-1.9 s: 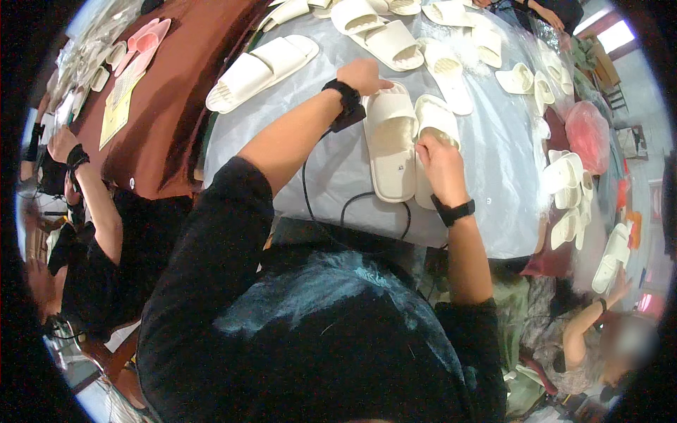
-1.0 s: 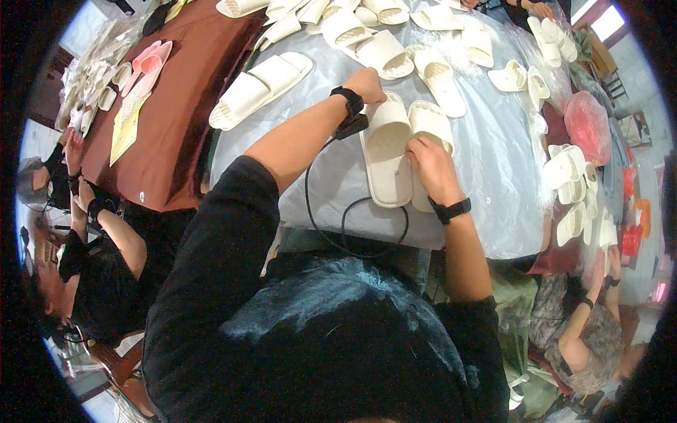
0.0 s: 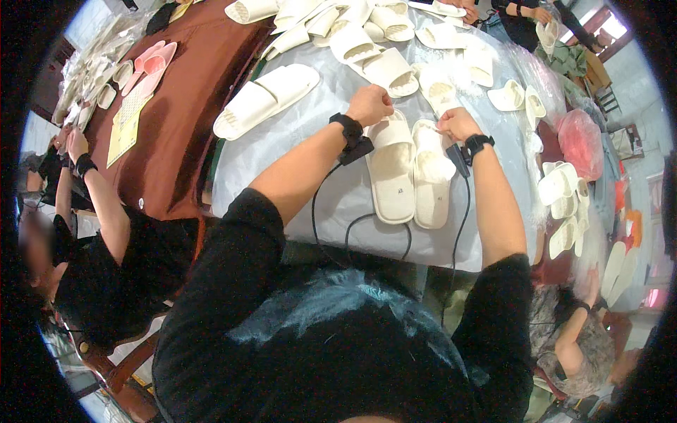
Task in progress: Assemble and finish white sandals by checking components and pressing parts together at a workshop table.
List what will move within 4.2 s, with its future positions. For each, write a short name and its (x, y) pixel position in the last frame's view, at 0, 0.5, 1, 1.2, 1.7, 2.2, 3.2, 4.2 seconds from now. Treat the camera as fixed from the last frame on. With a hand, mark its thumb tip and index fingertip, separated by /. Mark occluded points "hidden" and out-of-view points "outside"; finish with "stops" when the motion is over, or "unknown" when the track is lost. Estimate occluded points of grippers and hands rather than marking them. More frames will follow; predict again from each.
left hand: (388, 112)/(385, 109) (416, 109)/(415, 111) (420, 122)/(417, 122) stops
right hand: (437, 126)/(441, 128) (438, 107)/(435, 106) (430, 123)/(428, 118) (430, 124)/(429, 119) (439, 117)/(433, 121) (431, 120)/(426, 124) stops

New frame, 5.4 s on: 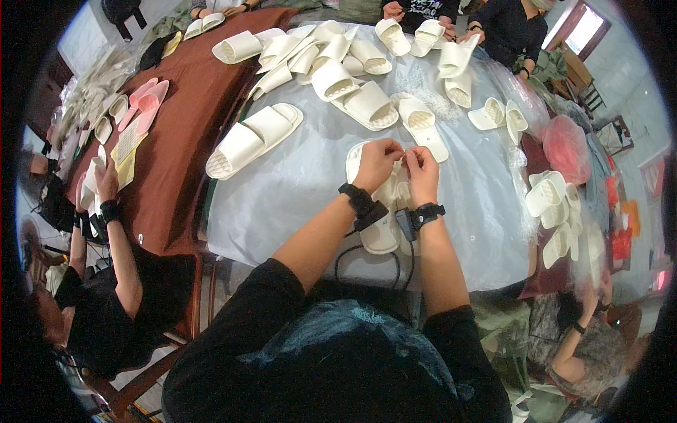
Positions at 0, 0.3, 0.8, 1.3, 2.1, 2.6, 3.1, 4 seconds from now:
white slide sandal: (379, 217) (379, 217) (379, 217) (407, 198) (507, 198) (539, 198) stops
white slide sandal: (403, 196) (403, 196) (403, 196) (447, 192) (533, 192) (566, 193) stops
white slide sandal: (243, 144) (243, 144) (243, 144) (247, 144) (305, 180) (366, 192) (412, 211) (360, 198)
white slide sandal: (271, 127) (271, 127) (271, 127) (270, 127) (350, 188) (407, 211) (530, 251) (412, 203)
left hand: (400, 154)/(399, 153) (403, 154)/(402, 152) (327, 136)/(327, 119) (252, 131)/(232, 124) (319, 175)/(324, 146) (372, 193)/(391, 167) (415, 196)/(441, 183) (341, 225)/(335, 181)
right hand: (406, 152)/(405, 154) (409, 152)/(408, 155) (414, 210)/(410, 204) (391, 197)/(404, 174) (521, 180)/(521, 167) (442, 224)/(440, 208) (570, 272)/(572, 262) (424, 232)/(432, 195)

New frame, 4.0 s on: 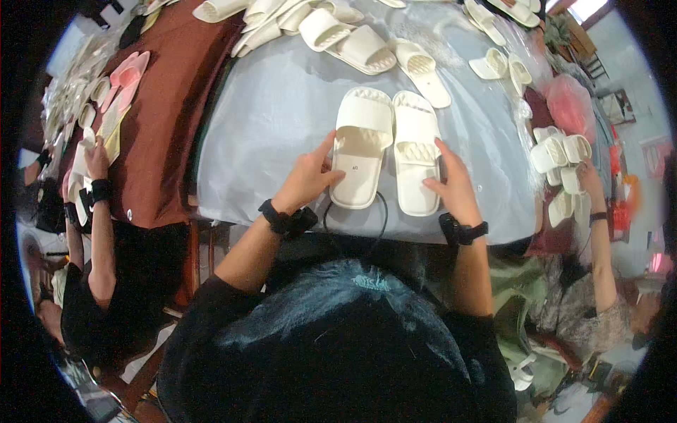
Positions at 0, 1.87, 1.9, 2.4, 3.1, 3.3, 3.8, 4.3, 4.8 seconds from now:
thin plastic tie: hidden hidden hidden (480, 287) (425, 186) (425, 179) (426, 216) (455, 214) (432, 193)
left hand: (342, 175)/(334, 130) (422, 218)/(446, 199) (430, 224)/(456, 206) (453, 265)/(488, 220) (395, 225)/(396, 237) (411, 227)/(408, 242) (426, 223)/(420, 235) (423, 237)/(418, 237) (409, 214)/(405, 230)
right hand: (430, 182)/(439, 143) (558, 304)/(556, 303) (560, 317)/(557, 316) (501, 291)/(501, 286) (432, 191)/(430, 187) (432, 187)/(431, 177) (434, 235)/(430, 216) (466, 225)/(463, 214) (441, 204)/(437, 195)

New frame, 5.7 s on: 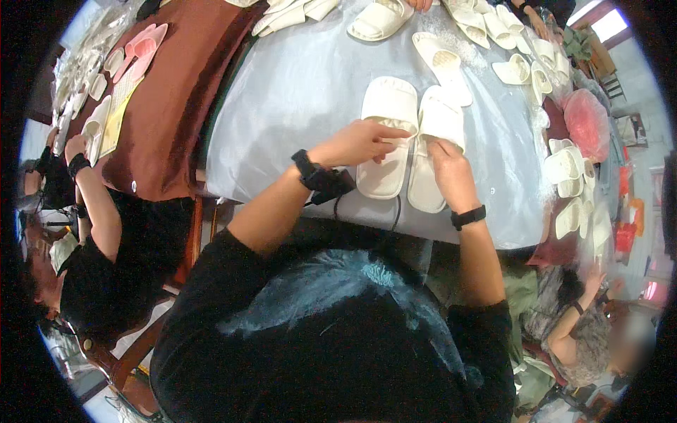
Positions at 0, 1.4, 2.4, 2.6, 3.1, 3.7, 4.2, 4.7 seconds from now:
thin plastic tie: (424, 139) (414, 137) (432, 89) (430, 87) (430, 91) (424, 92) stops
left hand: (394, 146)/(408, 137) (428, 98)/(431, 98) (425, 94)/(423, 89) (424, 89)/(423, 88) (422, 92)/(423, 91) (422, 95)/(422, 93) stops
right hand: (439, 157)/(434, 148) (420, 160)/(423, 141) (440, 88)/(438, 86) (438, 90)/(436, 88) (439, 90)/(437, 88) (431, 92)/(429, 91) (433, 99)/(431, 102) (430, 97)/(432, 96)

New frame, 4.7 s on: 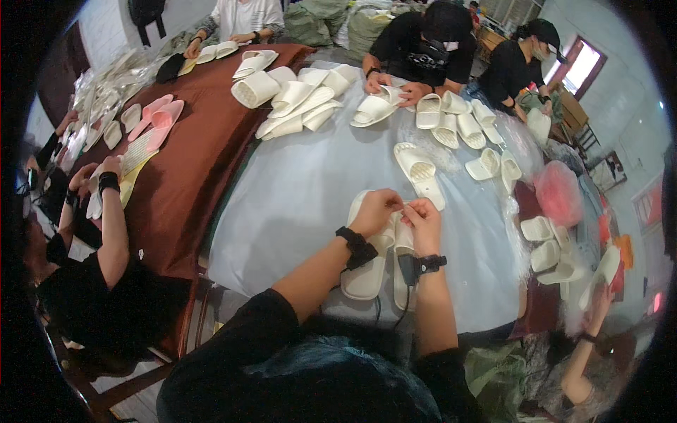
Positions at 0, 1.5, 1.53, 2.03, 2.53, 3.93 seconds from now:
white slide sandal: (367, 259) (367, 259) (367, 259) (367, 259) (417, 237) hidden
white slide sandal: (404, 252) (404, 252) (404, 252) (415, 240) (457, 233) hidden
left hand: (399, 207)/(399, 204) (394, 208)/(398, 207) (394, 207)/(398, 206) (386, 192)/(393, 176) (324, 209)/(331, 196) (68, 352)/(62, 339)
right hand: (407, 207)/(408, 206) (405, 206)/(406, 207) (405, 205)/(405, 206) (389, 263)/(391, 255) (421, 245)/(435, 228) unknown

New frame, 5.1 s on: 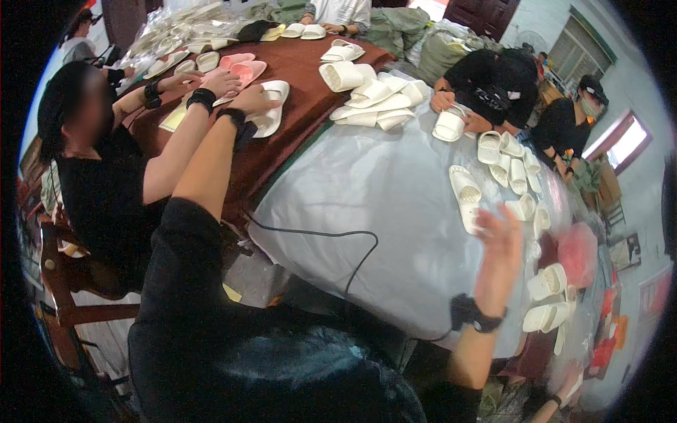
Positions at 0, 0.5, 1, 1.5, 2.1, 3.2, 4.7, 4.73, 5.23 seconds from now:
white slide sandal: (268, 114) (407, 207) (403, 218) (408, 243) (407, 241) (417, 241) stops
white slide sandal: (275, 95) (413, 232) (442, 293) (439, 267) (441, 261) stops
left hand: (275, 104)/(262, 95) (410, 229)/(407, 211) (399, 207)/(416, 183) (391, 235)/(419, 214) (392, 235)/(415, 218) (443, 333)/(467, 330) (407, 256)/(417, 266) (408, 258)/(418, 270) (409, 281)/(417, 284)
right hand: (500, 230)/(503, 208) (406, 252)/(420, 234) (473, 292)/(477, 277) (460, 263)/(473, 247) (454, 269)/(464, 255) (468, 375)/(468, 377) (451, 344)/(454, 341) (455, 340)/(458, 337) (447, 270)/(448, 270)

